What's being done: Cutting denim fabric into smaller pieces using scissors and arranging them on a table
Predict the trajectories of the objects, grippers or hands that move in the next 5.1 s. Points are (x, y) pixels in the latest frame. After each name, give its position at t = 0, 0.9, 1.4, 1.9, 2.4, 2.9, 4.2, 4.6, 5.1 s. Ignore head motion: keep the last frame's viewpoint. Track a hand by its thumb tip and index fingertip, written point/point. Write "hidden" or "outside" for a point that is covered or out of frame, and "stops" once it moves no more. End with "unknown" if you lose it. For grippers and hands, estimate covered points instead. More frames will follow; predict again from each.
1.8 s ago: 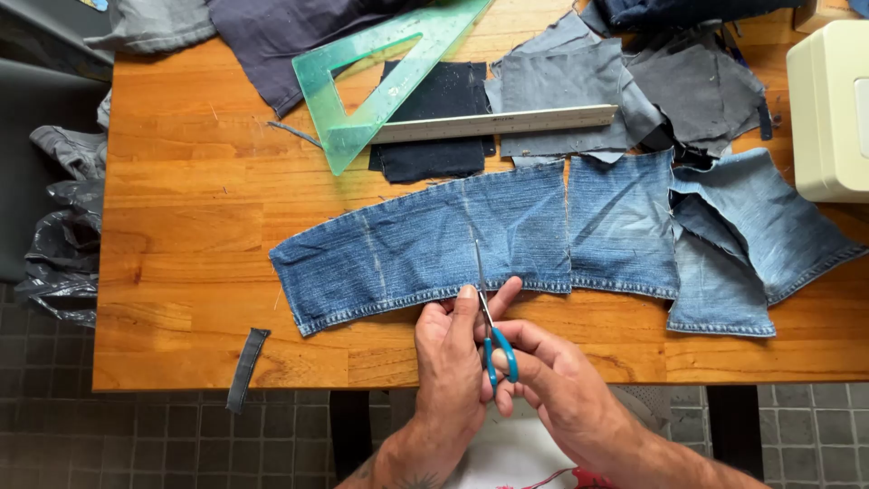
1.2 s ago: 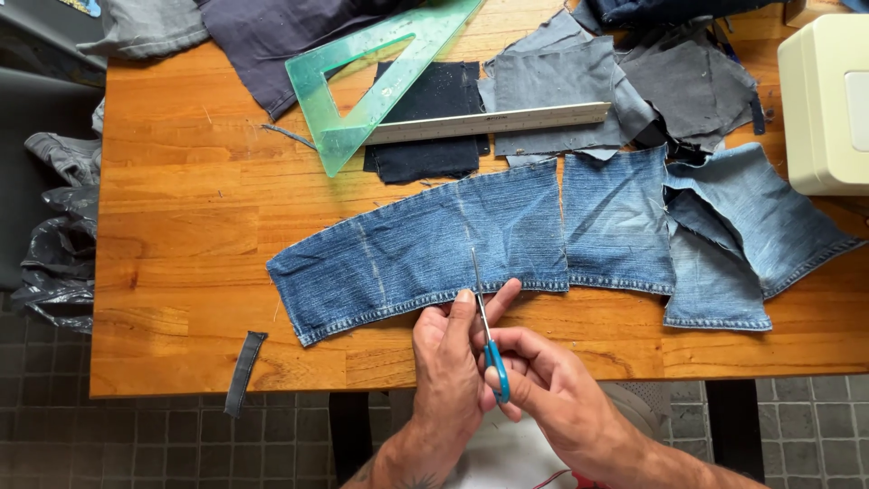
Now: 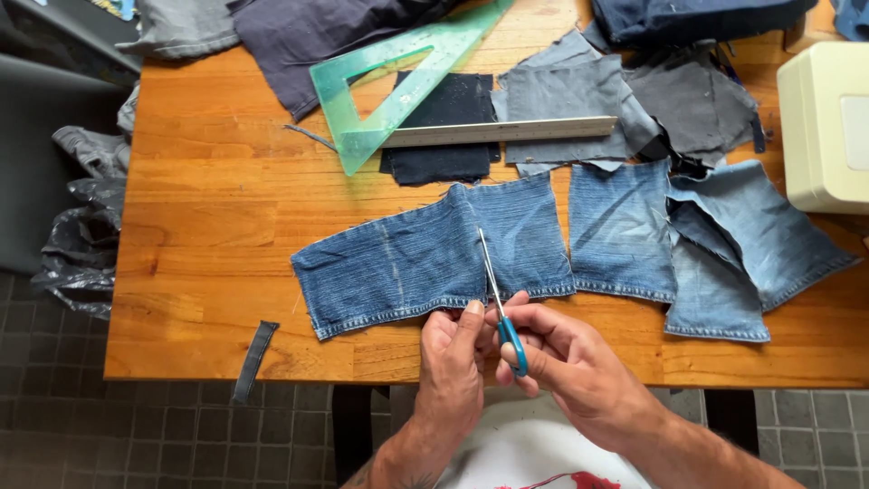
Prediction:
teal-handled scissors: (501, 315) (498, 260) (494, 236) (495, 217) (521, 200) (747, 215) (548, 240) (576, 243) (585, 296)
blue denim strip, cut down to a patch: (414, 261) (414, 250) (406, 245) (405, 245) (401, 246) (398, 247) (475, 217) (472, 249) (490, 225)
creased blue denim square: hidden hidden hidden hidden (533, 242) (639, 207) (645, 239) stops
left hand: (482, 300)/(516, 333) (478, 302)/(483, 309) (478, 299)/(489, 287) (480, 298)/(498, 273) (465, 293)/(472, 306) (612, 232)/(624, 213) (433, 211)/(415, 217) (487, 320)/(500, 304) (495, 257)/(498, 267)
right hand: (507, 353)/(488, 322) (507, 291)/(484, 268) (500, 266)/(480, 242) (499, 244)/(481, 222) (516, 225)/(501, 203) (723, 284)/(706, 204) (531, 272)/(541, 227) (564, 267)/(560, 236) (563, 339)/(568, 287)

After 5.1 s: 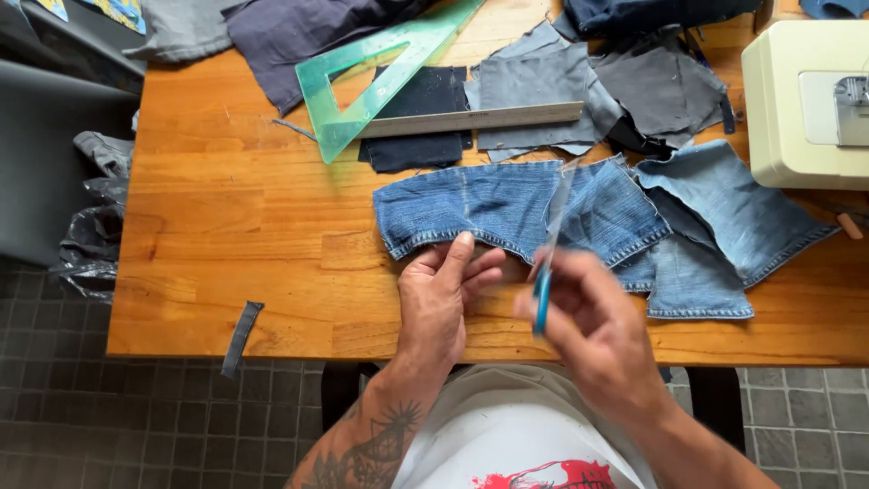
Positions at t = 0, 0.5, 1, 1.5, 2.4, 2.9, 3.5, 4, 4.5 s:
teal-handled scissors: (546, 269) (490, 320) (481, 301) (481, 304) (482, 276) (480, 258) (474, 216) (473, 186) (398, 151)
blue denim strip, cut down to a patch: (464, 208) (459, 214) (452, 219) (448, 223) (454, 233) (444, 240) (435, 241) (434, 239) (396, 253)
left hand: (468, 237)/(472, 248) (467, 243)/(467, 265) (458, 256)/(462, 288) (461, 265)/(486, 310) (472, 275)/(494, 308) (474, 280)/(503, 293) (475, 279)/(504, 275) (474, 278)/(498, 268) (429, 284)/(432, 302)
right hand: (524, 310)/(532, 262) (493, 354)/(474, 329) (490, 326)/(472, 313) (489, 335)/(473, 313) (498, 307)/(473, 285) (500, 289)/(479, 268) (493, 251)/(472, 230) (482, 219)/(470, 193) (439, 165)/(425, 157)

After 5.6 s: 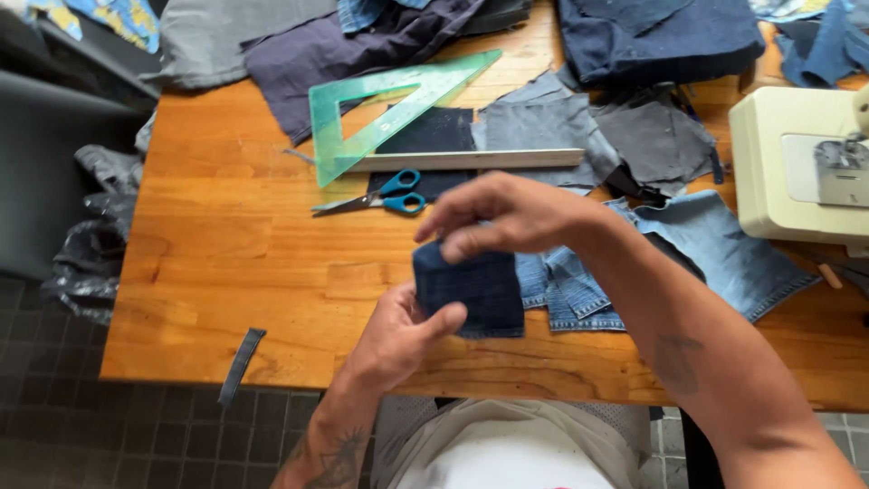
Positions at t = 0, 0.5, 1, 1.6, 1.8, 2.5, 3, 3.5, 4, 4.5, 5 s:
teal-handled scissors: (380, 200) (370, 206) (415, 181) (523, 264) (546, 239) (528, 335) (523, 341) (527, 342) (527, 341) (520, 339) (525, 331)
blue denim strip, cut down to a patch: (470, 291) (393, 271) (412, 305) (453, 323) (450, 274) (443, 236) (462, 249) (460, 248) (468, 250) (467, 256) (475, 256)
left hand: (469, 309)/(466, 290) (393, 285)/(395, 276) (380, 317)/(405, 311) (488, 248)/(487, 180) (407, 229)/(457, 219) (479, 261)/(474, 240) (505, 283)/(494, 268) (501, 284)/(486, 273) (508, 296)/(488, 286) (502, 308)/(488, 294) (503, 275)/(502, 274)
right hand: (446, 257)/(421, 237) (393, 209)/(379, 196) (423, 196)/(402, 123) (497, 301)/(499, 288) (508, 273)/(515, 265) (525, 382)/(508, 319) (531, 378)/(503, 334) (529, 388)/(509, 341) (530, 385)/(512, 340) (523, 380)/(501, 338) (525, 373)/(503, 335)

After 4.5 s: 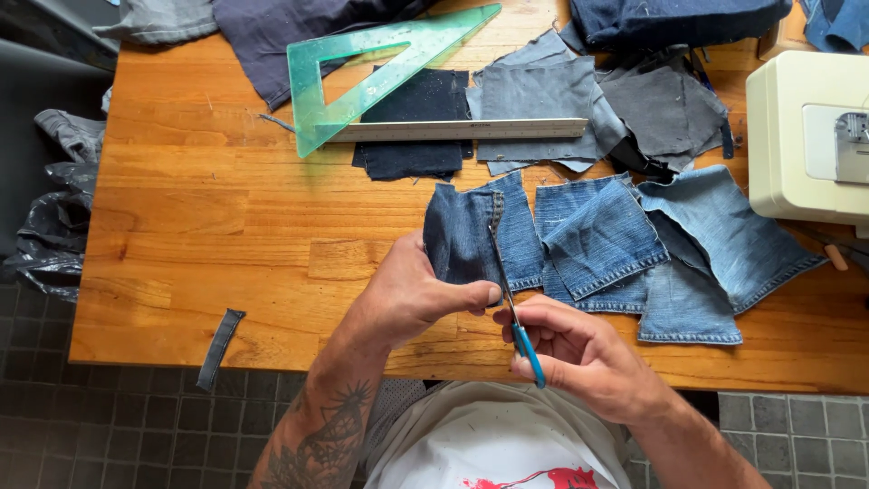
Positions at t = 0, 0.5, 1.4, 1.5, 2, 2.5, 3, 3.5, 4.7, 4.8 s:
teal-handled scissors: (517, 326) (521, 318) (520, 318) (521, 317) (519, 315) (521, 318) (520, 307) (518, 306) (546, 281) (563, 276)
blue denim strip, cut down to a patch: (462, 236) (471, 236) (472, 245) (474, 248) (475, 259) (475, 251) (468, 259) (467, 267) (412, 247) (391, 243)
left hand: (499, 292)/(484, 278) (500, 257)/(499, 255) (497, 241)/(494, 239) (499, 247)/(498, 248) (502, 253)/(498, 262) (503, 242)/(494, 241) (500, 245)/(494, 253) (496, 247)/(495, 254) (440, 236)/(436, 233) (416, 232)/(403, 229)
right hand: (519, 367)/(497, 322) (522, 361)/(499, 320) (523, 367)/(508, 314) (519, 363)/(498, 317) (517, 359)/(497, 307) (522, 360)/(500, 312) (520, 351)/(505, 301) (521, 356)/(505, 307) (540, 328)/(522, 276) (550, 323)/(542, 267)

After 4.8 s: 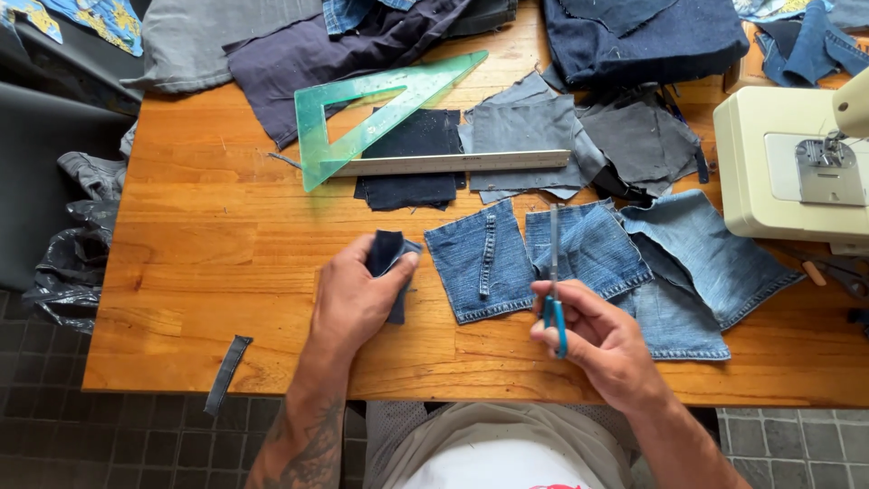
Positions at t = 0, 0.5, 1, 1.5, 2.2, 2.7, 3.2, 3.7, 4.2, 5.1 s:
teal-handled scissors: (554, 296) (573, 295) (576, 299) (552, 376) (561, 312) (552, 382) (537, 366) (537, 371) (535, 375) (533, 368)
blue denim strip, cut down to a patch: (391, 269) (372, 271) stops
blue denim square with dark reverse: (477, 264) (477, 264) (477, 264) (486, 356) (506, 314) (479, 285) (480, 294) (480, 300) (474, 301) (478, 311)
thin denim hem strip: (486, 255) (457, 289) (346, 223) stops
left hand: (414, 258)/(402, 255) (480, 275)/(474, 277) (477, 326)/(472, 298) (492, 314)/(495, 316) (519, 342)/(515, 326) (508, 305)/(503, 291) (515, 316)/(501, 299) (515, 331)/(504, 300) (502, 308)/(496, 283) (509, 327)/(494, 293)
right hand: (543, 342)/(534, 288) (556, 335)/(555, 287) (560, 332)/(563, 285) (541, 411)/(525, 347) (574, 364)/(548, 320) (561, 434)/(531, 383) (539, 411)/(523, 365) (544, 417)/(526, 367) (545, 422)/(528, 373) (540, 411)/(519, 367)

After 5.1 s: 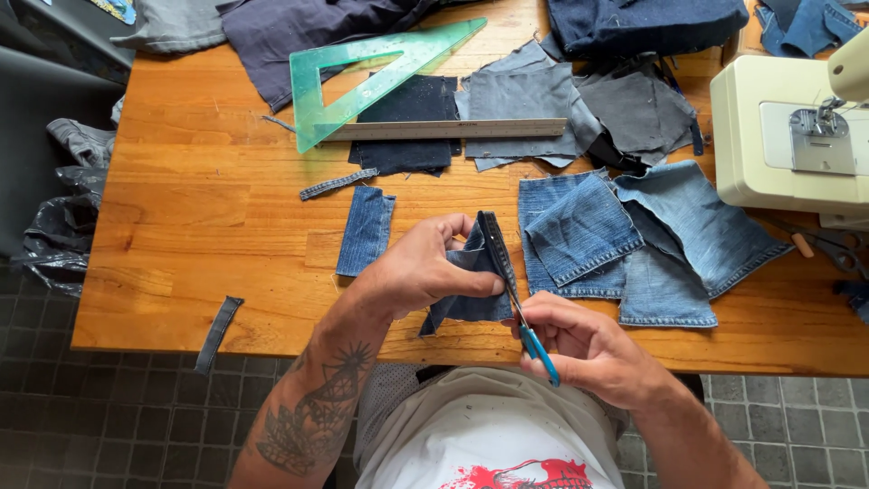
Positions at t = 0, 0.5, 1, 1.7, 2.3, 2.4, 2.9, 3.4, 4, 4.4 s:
teal-handled scissors: (524, 327) (525, 325) (522, 324) (521, 317) (521, 306) (520, 304) (519, 298) (515, 290) (519, 285) (563, 277)
blue denim square with dark reverse: (471, 272) (469, 271) (472, 285) (473, 280) (470, 291) (470, 291) (470, 285) (463, 291) (430, 277) (385, 250)
thin denim hem strip: hidden hidden hidden hidden hidden hidden hidden (533, 278) (519, 252) (527, 256)
left hand: (502, 287)/(487, 254) (496, 259)/(495, 260) (499, 269)/(498, 273) (501, 248)/(482, 252) (497, 249)/(488, 253) (498, 250)/(490, 256) (495, 237)/(488, 241) (498, 244)/(489, 248) (461, 234)/(459, 239) (506, 256)/(511, 250)
right hand: (530, 369)/(510, 326) (533, 370)/(517, 322) (525, 365)/(509, 326) (528, 355)/(514, 309) (519, 343)/(503, 310) (517, 340)/(500, 313) (519, 336)/(500, 302) (515, 327)/(493, 288) (518, 325)/(504, 282) (544, 313)/(544, 268)

